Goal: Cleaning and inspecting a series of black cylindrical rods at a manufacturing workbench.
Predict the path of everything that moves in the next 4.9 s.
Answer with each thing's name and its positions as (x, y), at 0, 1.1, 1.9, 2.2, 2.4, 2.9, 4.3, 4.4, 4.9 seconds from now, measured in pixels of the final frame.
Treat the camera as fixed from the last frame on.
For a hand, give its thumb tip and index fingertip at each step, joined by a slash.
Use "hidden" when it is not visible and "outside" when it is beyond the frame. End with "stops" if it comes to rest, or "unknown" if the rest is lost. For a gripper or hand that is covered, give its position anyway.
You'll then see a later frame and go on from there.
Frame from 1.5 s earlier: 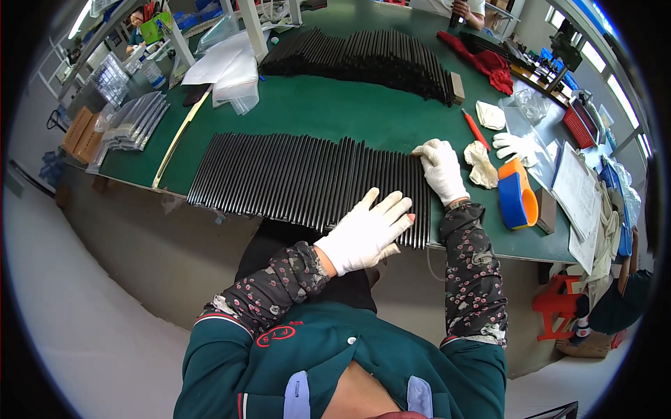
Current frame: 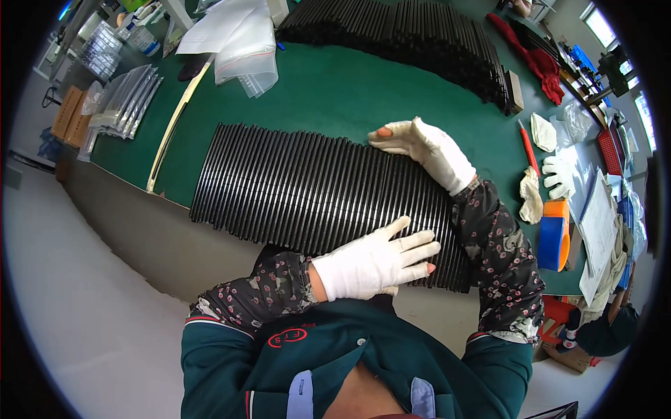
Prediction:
row of black rods: (330, 199) (355, 200) (336, 192) (321, 191) (304, 184) (303, 193) (293, 179) (293, 180) (295, 203)
stained beige wiping cloth: (530, 196) (530, 196) (501, 154) (433, 134) (319, 130) (221, 126) (296, 89) (308, 93) (211, 155)
left hand: (395, 294)/(430, 266) (422, 301)/(451, 268) (349, 283)/(366, 235) (251, 229)/(230, 187) (241, 239)/(233, 204) (253, 250)/(262, 222) (252, 262)/(269, 216) (246, 257)/(262, 214) (244, 261)/(265, 227)
right hand: (418, 112)/(379, 128) (436, 291)/(463, 242) (516, 164)/(509, 151) (441, 148)/(443, 135) (324, 145)/(334, 134) (233, 150)/(226, 146) (300, 96)/(303, 87) (313, 97)/(316, 88) (228, 156)/(225, 148)

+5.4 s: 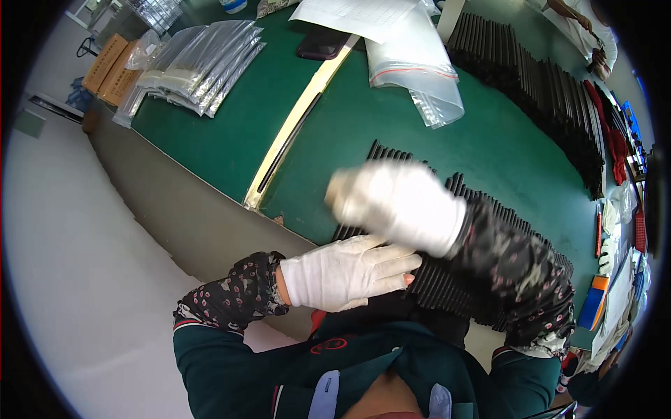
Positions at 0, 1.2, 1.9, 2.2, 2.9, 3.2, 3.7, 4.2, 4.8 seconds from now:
row of black rods: (446, 267) (461, 237) (437, 186) (390, 243) (466, 240) (454, 234) (451, 222) (450, 238) (470, 254)
stained beige wiping cloth: (344, 194) (509, 164) (381, 233) (386, 196) (532, 175) (530, 196) (414, 271) (494, 158) (554, 194)
left hand: (364, 306)/(406, 282) (405, 321)/(448, 285) (387, 330)/(432, 305) (388, 328)/(432, 305) (445, 341)/(489, 307) (424, 343)/(474, 307) (415, 346)/(461, 321) (416, 342)/(463, 319) (465, 368)/(514, 335)
right hand: (368, 188)/(363, 182) (511, 171)/(515, 160) (408, 217)/(406, 213) (402, 208)/(403, 198) (532, 178)/(532, 171) (522, 204)/(522, 200) (432, 254)/(430, 244) (480, 172)/(481, 168) (554, 193)/(557, 191)

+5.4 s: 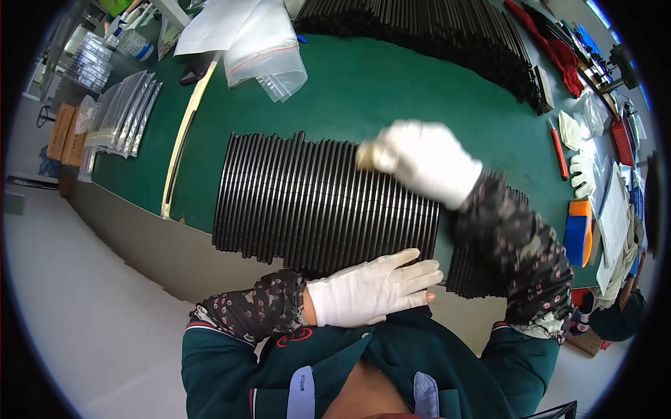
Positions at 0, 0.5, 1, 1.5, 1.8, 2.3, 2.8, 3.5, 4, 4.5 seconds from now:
row of black rods: (367, 209) (361, 207) (338, 207) (378, 208) (387, 207) (365, 210) (375, 213) (394, 210) (381, 207) (378, 209)
stained beige wiping cloth: (370, 157) (365, 148) (361, 209) (490, 126) (506, 152) (402, 213) (409, 162) (544, 141) (485, 238) (448, 218)
left hand: (390, 322)/(433, 293) (395, 306)/(428, 293) (387, 316)/(425, 293) (469, 319)/(504, 280) (433, 316)/(469, 271) (431, 314)/(468, 295) (425, 322)/(468, 298) (475, 325)/(512, 286) (447, 327)/(485, 297) (445, 329)/(487, 310)
right hand: (388, 160)/(391, 157) (368, 189)/(363, 183) (383, 211)/(368, 202) (489, 128)/(492, 123) (499, 155)/(501, 152) (418, 224)/(411, 217) (418, 174)/(419, 168) (546, 141)/(543, 134) (491, 250)/(492, 247) (459, 207)/(459, 201)

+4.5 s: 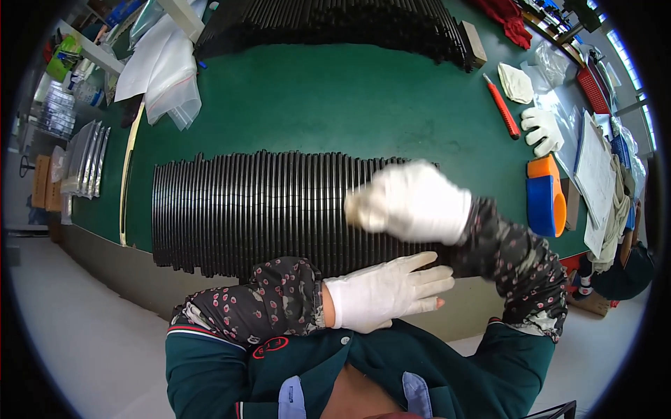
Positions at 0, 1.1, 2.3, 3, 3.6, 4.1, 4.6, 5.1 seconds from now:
row of black rods: (299, 209) (321, 239) (258, 170) (263, 178) (267, 179) (268, 184) (330, 238) (332, 239)
stained beige wiping cloth: (362, 207) (496, 145) (381, 237) (406, 312) (409, 273) (409, 328) (408, 227) (368, 264)
left hand: (394, 324)/(440, 300) (399, 215)/(437, 187) (431, 201)/(452, 174) (437, 203)/(458, 175) (445, 203)/(464, 174) (448, 204)/(465, 174) (411, 194)/(438, 159) (413, 193)/(436, 160)
right hand: (373, 193)/(372, 187) (503, 144)/(497, 124) (390, 311)/(383, 304) (427, 316)/(423, 312) (426, 293)/(418, 286) (424, 331)/(412, 325) (412, 260)/(407, 243) (385, 281)/(377, 272)

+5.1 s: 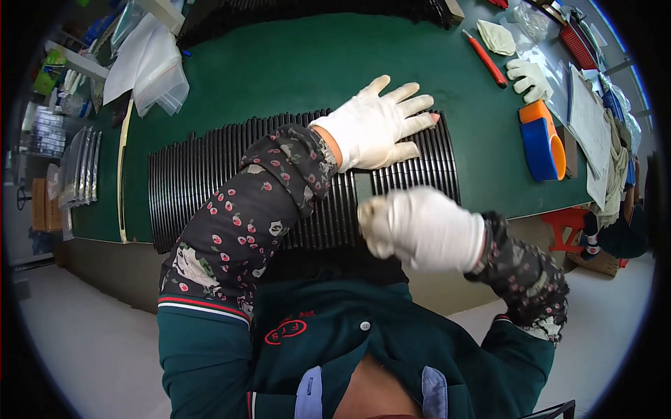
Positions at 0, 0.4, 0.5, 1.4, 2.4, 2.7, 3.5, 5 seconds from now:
row of black rods: (333, 204) (336, 200) (336, 198) (317, 185) (280, 185) (280, 189) (294, 186) (284, 186)
stained beige wiping cloth: (373, 222) (399, 305) (395, 285) (315, 230) (346, 253) (284, 172) (265, 248) (248, 281)
left hand: (411, 149)/(431, 114) (415, 149)/(434, 110) (415, 148)/(434, 106) (379, 143)/(394, 102) (326, 129)/(349, 69) (319, 147)/(339, 102) (337, 143)/(354, 99) (288, 152)/(305, 112)
right hand: (393, 238)/(384, 229) (409, 298)/(395, 292) (414, 296)/(402, 293) (339, 244)/(328, 236) (362, 271)/(362, 263) (297, 210)/(289, 197) (285, 265)/(276, 258) (262, 282)/(249, 274)

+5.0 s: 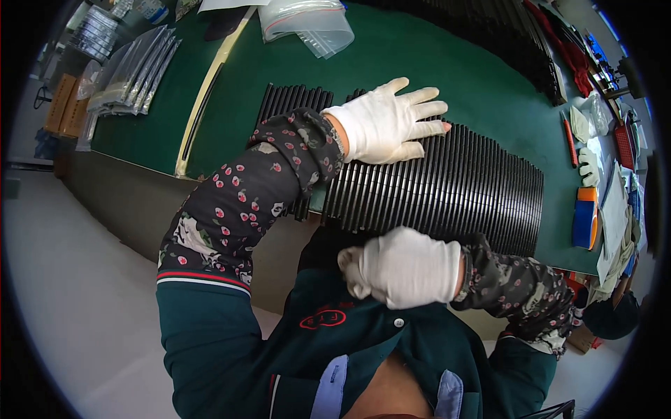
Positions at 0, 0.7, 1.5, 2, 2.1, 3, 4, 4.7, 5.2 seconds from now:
row of black rods: (398, 183) (398, 181) (389, 164) (396, 158) (398, 157) (408, 140) (405, 138) (393, 149) (394, 160)
stained beige wiping cloth: (352, 269) (359, 284) (321, 266) (300, 173) (297, 217) (288, 131) (269, 152) (302, 172) (321, 274)
left hand: (417, 154)/(444, 126) (422, 153)/(447, 122) (366, 138)/(391, 100) unknown
right hand: (368, 274)/(357, 262) (375, 287)/(365, 281) (342, 266)/(332, 259) (313, 218)/(306, 206) (315, 247)/(307, 235) (298, 158)/(289, 150) (276, 182)/(266, 178) (313, 211)/(298, 205) (338, 283)/(331, 281)

